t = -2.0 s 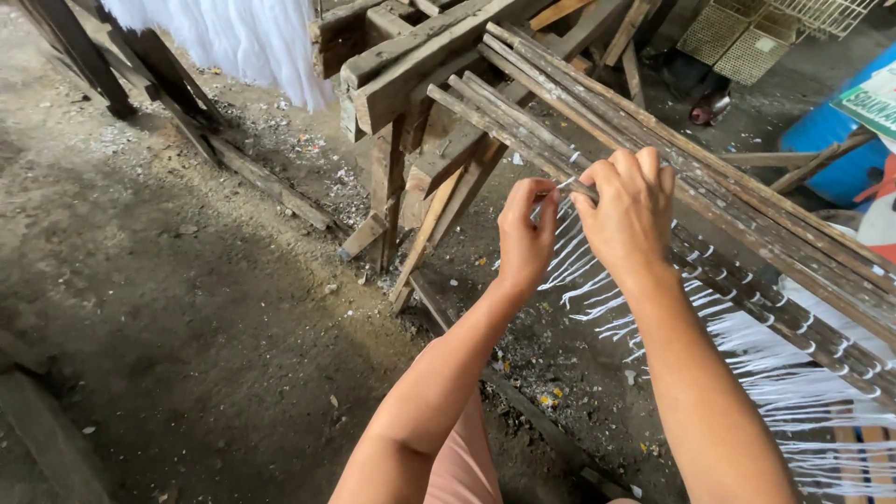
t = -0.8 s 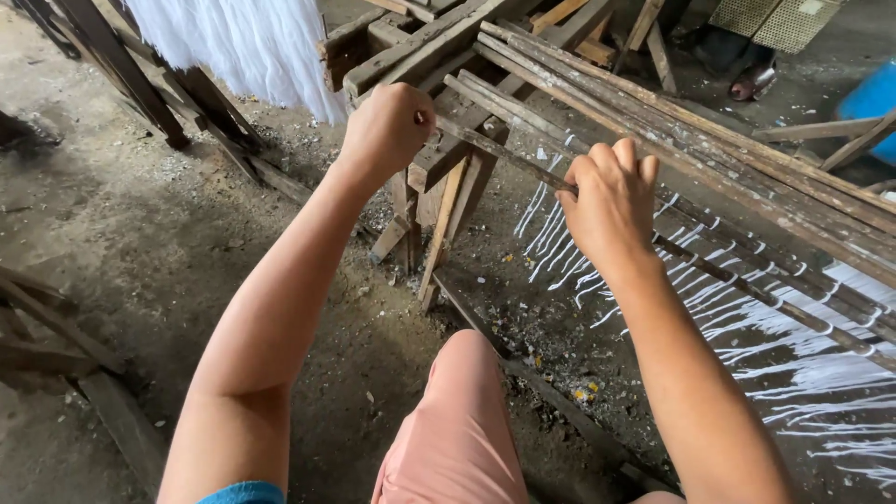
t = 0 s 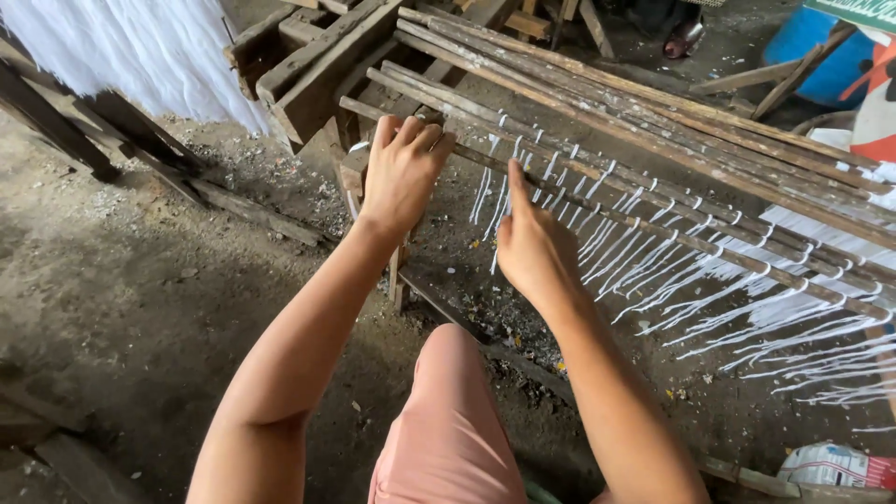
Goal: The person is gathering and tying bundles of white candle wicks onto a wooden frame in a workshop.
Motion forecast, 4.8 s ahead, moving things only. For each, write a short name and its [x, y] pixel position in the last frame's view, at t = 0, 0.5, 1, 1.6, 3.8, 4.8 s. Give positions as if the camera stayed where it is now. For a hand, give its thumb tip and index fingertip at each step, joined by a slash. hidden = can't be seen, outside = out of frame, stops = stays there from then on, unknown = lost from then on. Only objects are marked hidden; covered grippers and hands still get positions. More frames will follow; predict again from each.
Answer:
weathered wooden rod with spaced white wicks: [616, 217] [616, 210] [627, 216] [679, 217] stops
single white candle wick: [328, 244] [345, 229] [360, 215] stops
left hand: [440, 147]/[445, 147] [446, 139]/[443, 145] [462, 142]/[477, 137] [469, 172]/[511, 139] [436, 189]/[441, 165] [803, 175]/[853, 127]
right hand: [508, 224]/[514, 168] [544, 237]/[567, 178] [576, 250]/[613, 189] [584, 260]/[624, 201] outside unknown

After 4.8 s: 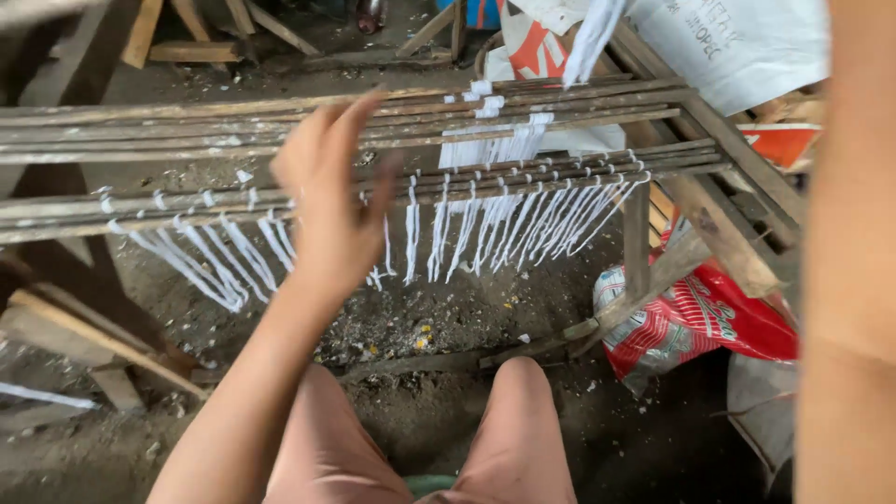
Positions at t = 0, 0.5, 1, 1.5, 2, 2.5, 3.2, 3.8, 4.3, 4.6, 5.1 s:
smooth brown wooden rod: hidden hidden [442, 232] [404, 269] [427, 268] [401, 271] [389, 271] stops
bundle of white candle wicks: hidden hidden [420, 346] [414, 303] [430, 303] [400, 308] [396, 299] [396, 298] [378, 305] [379, 310] [371, 301]

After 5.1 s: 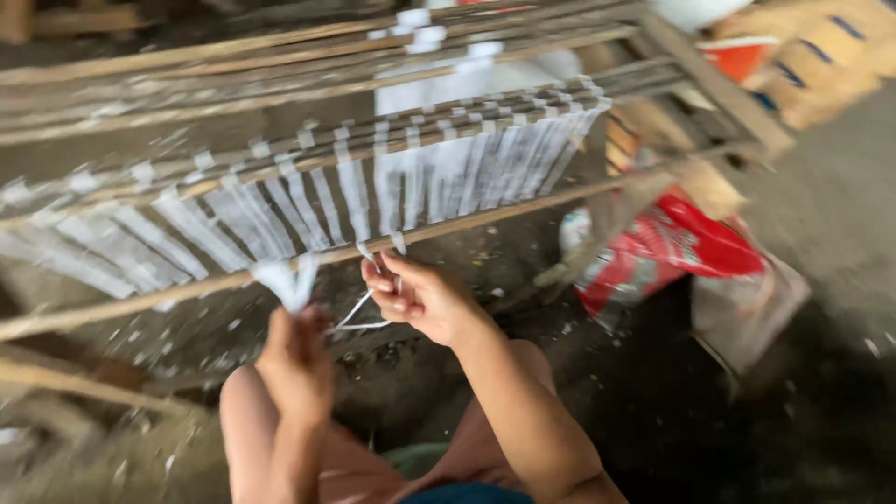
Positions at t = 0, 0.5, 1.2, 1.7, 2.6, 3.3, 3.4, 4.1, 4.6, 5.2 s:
bundle of white candle wicks: [294, 297] [277, 300] [295, 299] [296, 294] [291, 298] [272, 305] [272, 305] [265, 305] [290, 296] [288, 293]
left hand: [302, 318]/[318, 323] [292, 312]/[300, 303] [306, 310]/[310, 304] [299, 313]/[319, 312] [301, 318]/[306, 314] [289, 315]/[292, 333] [289, 315]/[294, 332] [274, 318]/[286, 319] [302, 310]/[314, 315] [288, 320]/[301, 315]
right hand: [382, 256]/[371, 277] [608, 193]/[601, 203] [560, 245]/[538, 269] [320, 277]/[314, 272] [325, 276]/[327, 270] [535, 211]/[519, 231] [538, 208]/[522, 229] [570, 206]/[575, 219] [443, 307]/[442, 321] [325, 283]/[321, 288]

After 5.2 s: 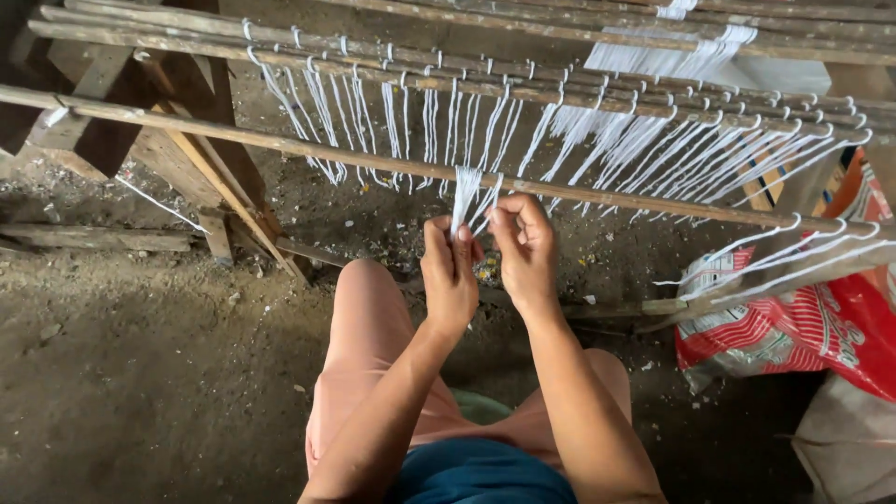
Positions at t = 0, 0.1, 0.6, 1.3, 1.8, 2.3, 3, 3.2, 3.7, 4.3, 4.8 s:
bundle of white candle wicks: [463, 207] [463, 206] [461, 209] [429, 204] [428, 200] [427, 201] [450, 200] [446, 194] [443, 202] stops
left hand: [455, 231]/[467, 231] [454, 231]/[467, 230] [454, 235]/[459, 235] [431, 232]/[448, 227] [433, 221]/[447, 225] [425, 227]/[444, 227] [444, 224]/[457, 215] [438, 219]/[456, 223] [437, 220]/[452, 215] [442, 224]/[455, 217] [428, 219]/[443, 210]
right hand: [497, 212]/[491, 215] [514, 217]/[513, 215] [514, 201]/[512, 203] [506, 197]/[494, 215] [695, 228]/[690, 243] [682, 225]/[676, 237] [480, 270]/[474, 278] [452, 201]/[446, 195] [484, 205]/[473, 203] [463, 193]/[460, 197] [486, 199]/[486, 200]

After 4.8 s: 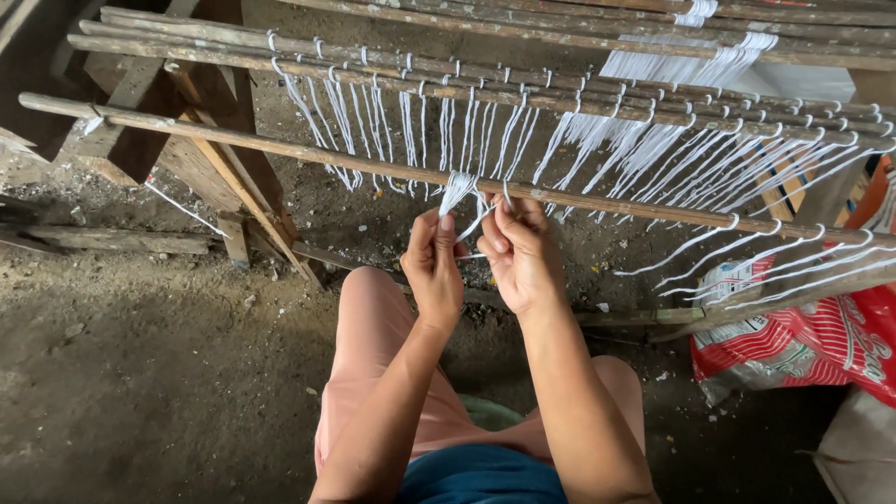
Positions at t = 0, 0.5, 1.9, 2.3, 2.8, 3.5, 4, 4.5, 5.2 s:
bundle of white candle wicks: [452, 200] [446, 201] [440, 197] [443, 203] [438, 198] [417, 199] [415, 201] [422, 203] [368, 174]
left hand: [441, 221]/[456, 212] [449, 223]/[456, 221] [444, 213]/[456, 214] [441, 220]/[452, 226] [431, 217]/[434, 206] [410, 214]/[427, 213] [404, 221]/[425, 224] [413, 228]/[430, 225] [359, 198]/[375, 198]
right hand: [498, 201]/[498, 203] [495, 209]/[479, 207] [575, 254]/[553, 286] [499, 309]/[504, 328] [491, 206]/[480, 202] [433, 205]/[434, 198] [437, 205]/[436, 198] [456, 208]/[452, 206] [490, 202]/[487, 198]

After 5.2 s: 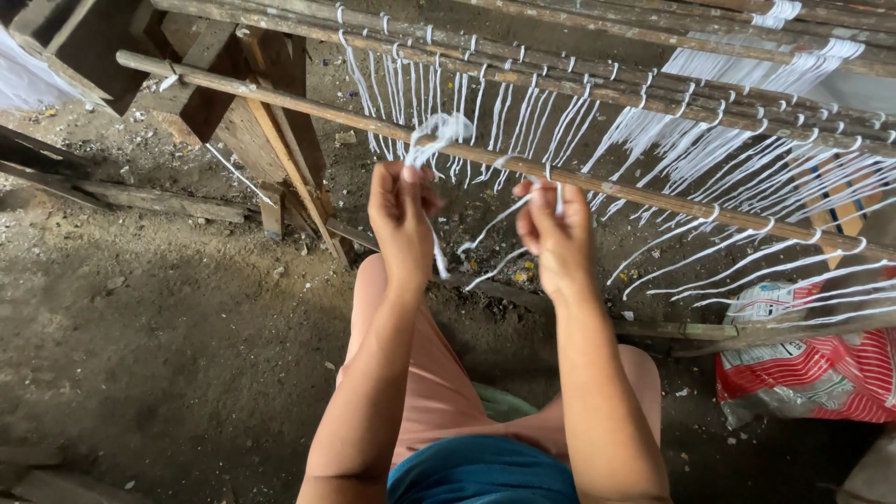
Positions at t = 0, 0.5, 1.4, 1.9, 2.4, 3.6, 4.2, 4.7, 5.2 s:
bundle of white candle wicks: [420, 151] [419, 174] [427, 177] [424, 177] [427, 178] [424, 175] [413, 172] [410, 175] [377, 158]
left hand: [409, 174]/[425, 176] [410, 200]/[422, 204] [416, 208]/[427, 205] [404, 206]/[420, 202] [413, 211]/[427, 208] [417, 200]/[433, 206] [396, 203]/[407, 190] [387, 201]/[404, 196] [348, 175]/[367, 178]
right hand: [537, 191]/[535, 186] [557, 186]/[531, 190] [473, 291]/[471, 297] [448, 203]/[450, 192] [471, 182]/[472, 181] [514, 211]/[473, 241] [478, 278]/[482, 299] [426, 166]/[424, 169] [443, 177]/[431, 165]

